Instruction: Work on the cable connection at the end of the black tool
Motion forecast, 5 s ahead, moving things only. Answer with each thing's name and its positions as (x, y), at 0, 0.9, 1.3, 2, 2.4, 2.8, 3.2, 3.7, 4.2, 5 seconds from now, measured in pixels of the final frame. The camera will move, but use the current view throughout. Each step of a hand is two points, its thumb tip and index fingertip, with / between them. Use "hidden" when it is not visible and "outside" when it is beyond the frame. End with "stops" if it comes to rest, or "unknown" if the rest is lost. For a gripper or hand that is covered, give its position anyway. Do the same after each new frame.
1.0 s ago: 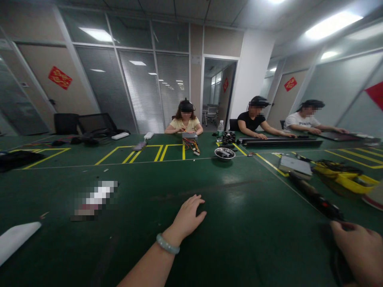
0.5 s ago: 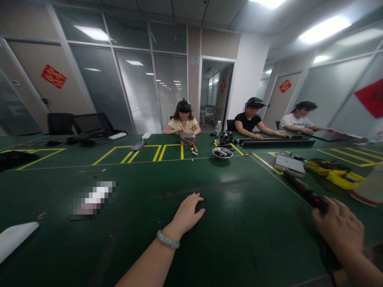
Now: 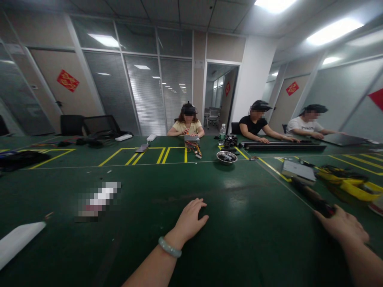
black corded electric screwdriver: (312, 197) (312, 196) (284, 201) (229, 209) (173, 210) (170, 208) (172, 209) (171, 209) (178, 207) (177, 208)
left hand: (194, 218)/(193, 207) (194, 218)/(193, 207) (194, 219)/(194, 207) (197, 212)/(201, 199) (185, 205)/(191, 200) (188, 206)/(188, 198) (191, 215)/(190, 205) (191, 215)/(189, 206) (195, 212)/(195, 205) (197, 211)/(195, 208)
right hand: (303, 208)/(323, 208) (313, 209)/(333, 213) unknown

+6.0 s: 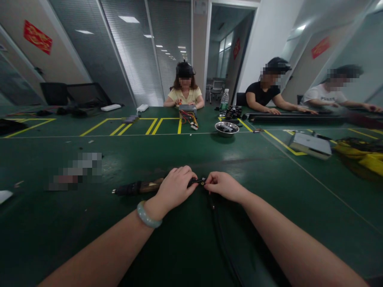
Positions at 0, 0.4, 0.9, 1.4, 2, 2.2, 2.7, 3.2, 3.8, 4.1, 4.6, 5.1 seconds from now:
black corded electric screwdriver: (153, 187) (156, 184) (139, 185) (175, 175) (150, 187) (155, 188) stops
left hand: (183, 185)/(183, 181) (184, 183)/(184, 178) (175, 184)/(173, 175) (167, 186)/(165, 174) (184, 191)/(176, 184) (186, 192)/(187, 179) (184, 189)/(186, 183) (184, 186)/(185, 181) (183, 186)/(185, 183) (183, 186)/(187, 183) stops

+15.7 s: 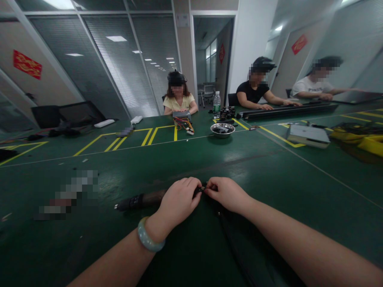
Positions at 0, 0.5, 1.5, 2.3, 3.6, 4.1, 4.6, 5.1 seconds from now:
right hand: (193, 191)/(194, 193) (191, 192)/(192, 193) (192, 191)/(192, 192) (192, 192)/(191, 186) (195, 199)/(194, 195) (194, 194)/(197, 199) (195, 190)/(196, 193) (194, 194)/(194, 195)

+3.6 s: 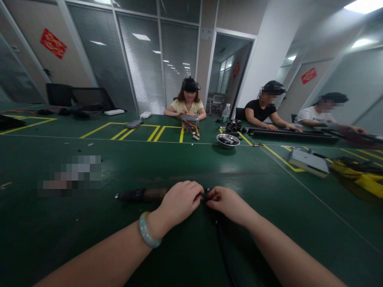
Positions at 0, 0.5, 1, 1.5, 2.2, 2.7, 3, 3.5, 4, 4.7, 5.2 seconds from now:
right hand: (195, 206)/(194, 202) (195, 201)/(197, 207) (196, 198)/(197, 200) (195, 201)/(195, 202) stops

